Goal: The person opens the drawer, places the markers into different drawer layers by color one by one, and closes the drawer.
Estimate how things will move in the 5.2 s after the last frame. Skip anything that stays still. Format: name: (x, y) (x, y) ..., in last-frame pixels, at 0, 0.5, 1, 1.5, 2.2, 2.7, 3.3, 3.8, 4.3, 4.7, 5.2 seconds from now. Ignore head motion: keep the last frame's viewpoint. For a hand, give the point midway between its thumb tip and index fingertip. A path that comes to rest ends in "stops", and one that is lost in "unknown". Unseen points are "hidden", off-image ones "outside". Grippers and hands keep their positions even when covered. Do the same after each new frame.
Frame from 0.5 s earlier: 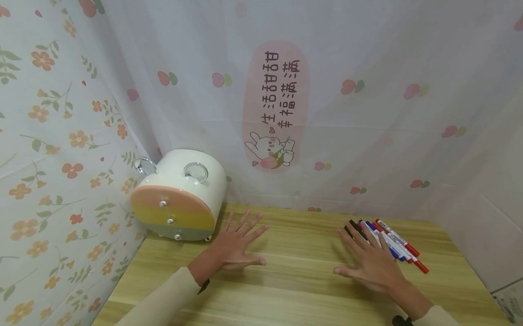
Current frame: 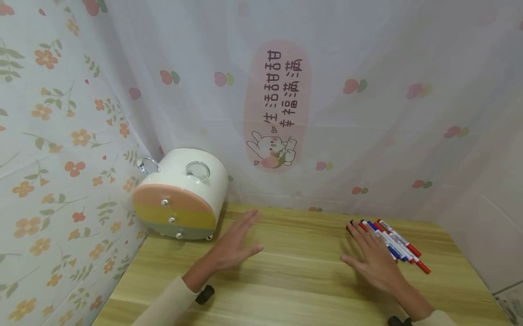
white three-drawer organizer with ears: (181, 194) (181, 194) (181, 194) (181, 194) (181, 194) (181, 194) (182, 195) (183, 195) (186, 196) (189, 197) (192, 197)
orange drawer with silver knob: (171, 200) (171, 200) (171, 200) (171, 200) (171, 200) (171, 200) (172, 200) (173, 201) (178, 201) (181, 201) (185, 202)
left hand: (264, 230) (243, 230) (182, 215) (124, 200) (121, 189) (131, 187) (135, 187) (139, 188) (142, 190) (146, 191) (150, 192)
right hand: (348, 240) (335, 231) (304, 229) (275, 228) (248, 219) (236, 220) (225, 221) (217, 222) (220, 222) (225, 221) (230, 223)

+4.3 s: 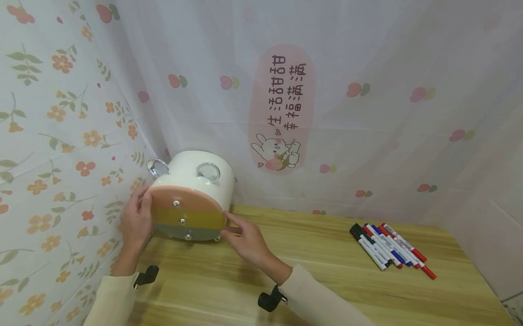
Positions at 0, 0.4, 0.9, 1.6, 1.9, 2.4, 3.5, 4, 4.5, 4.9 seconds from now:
white three-drawer organizer with ears: (191, 197) (194, 197) (197, 198) (203, 199) (205, 200) (211, 202) (230, 206) (240, 206) (252, 208) (265, 208)
orange drawer with silver knob: (183, 201) (187, 202) (190, 202) (197, 204) (200, 205) (208, 207) (227, 212) (238, 213) (250, 214) (264, 214)
left hand: (149, 190) (152, 191) (156, 193) (163, 194) (166, 196) (173, 199) (193, 204) (203, 205) (216, 206) (228, 207)
right hand: (224, 222) (229, 222) (234, 223) (240, 225) (245, 226) (252, 226) (268, 226) (280, 226) (293, 228) (306, 230)

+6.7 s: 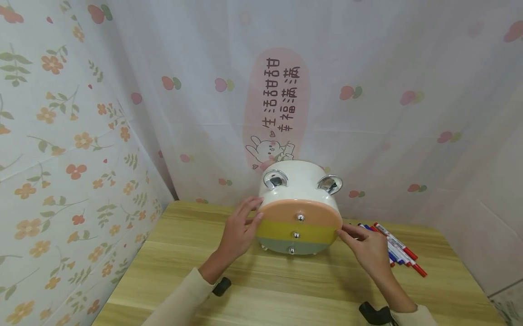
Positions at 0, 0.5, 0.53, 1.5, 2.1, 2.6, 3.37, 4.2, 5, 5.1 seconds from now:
right hand: (342, 229) (345, 227) (345, 226) (309, 222) (304, 219) (305, 222) (299, 221) (302, 229) (301, 243) (300, 242)

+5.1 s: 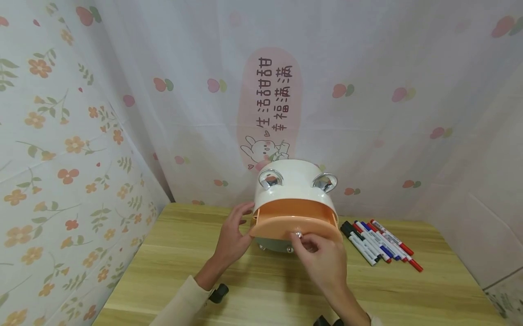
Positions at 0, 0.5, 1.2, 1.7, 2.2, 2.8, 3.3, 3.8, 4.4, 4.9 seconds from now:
right hand: (296, 241) (300, 244) (300, 255) (323, 253) (364, 244) (381, 239) (375, 257) (376, 262) (373, 266) (374, 267)

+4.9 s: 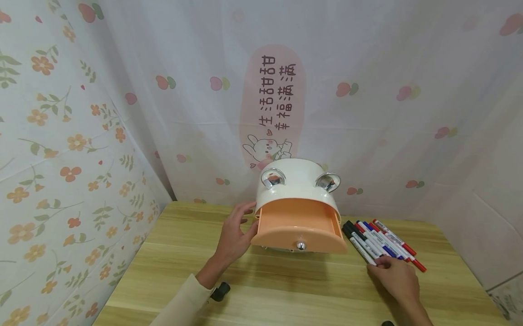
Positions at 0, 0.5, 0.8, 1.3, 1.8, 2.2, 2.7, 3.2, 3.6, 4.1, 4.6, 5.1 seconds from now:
white marker with black cap: (360, 246) (362, 247) (363, 245) (362, 244) (365, 244) (366, 244) (370, 245) (377, 245) (378, 245) (365, 239) (338, 220) (317, 213)
right hand: (376, 267) (381, 265) (382, 264) (383, 261) (386, 261) (390, 262) (398, 264) (409, 265) (410, 266) (398, 259) (368, 237) (345, 224)

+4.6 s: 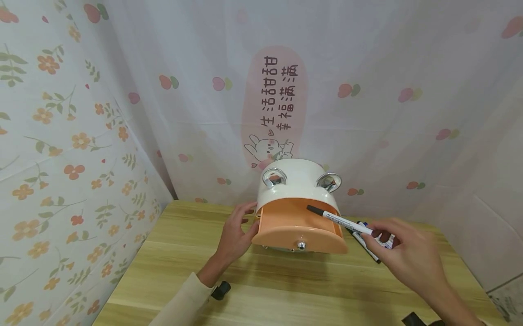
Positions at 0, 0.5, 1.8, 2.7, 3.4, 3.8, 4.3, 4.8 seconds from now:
white marker with black cap: (339, 220) (318, 213) (301, 215) (293, 220) (286, 227) stops
right hand: (369, 237) (346, 224) (327, 226) (322, 233) (327, 227) (345, 223) (362, 225) (370, 236)

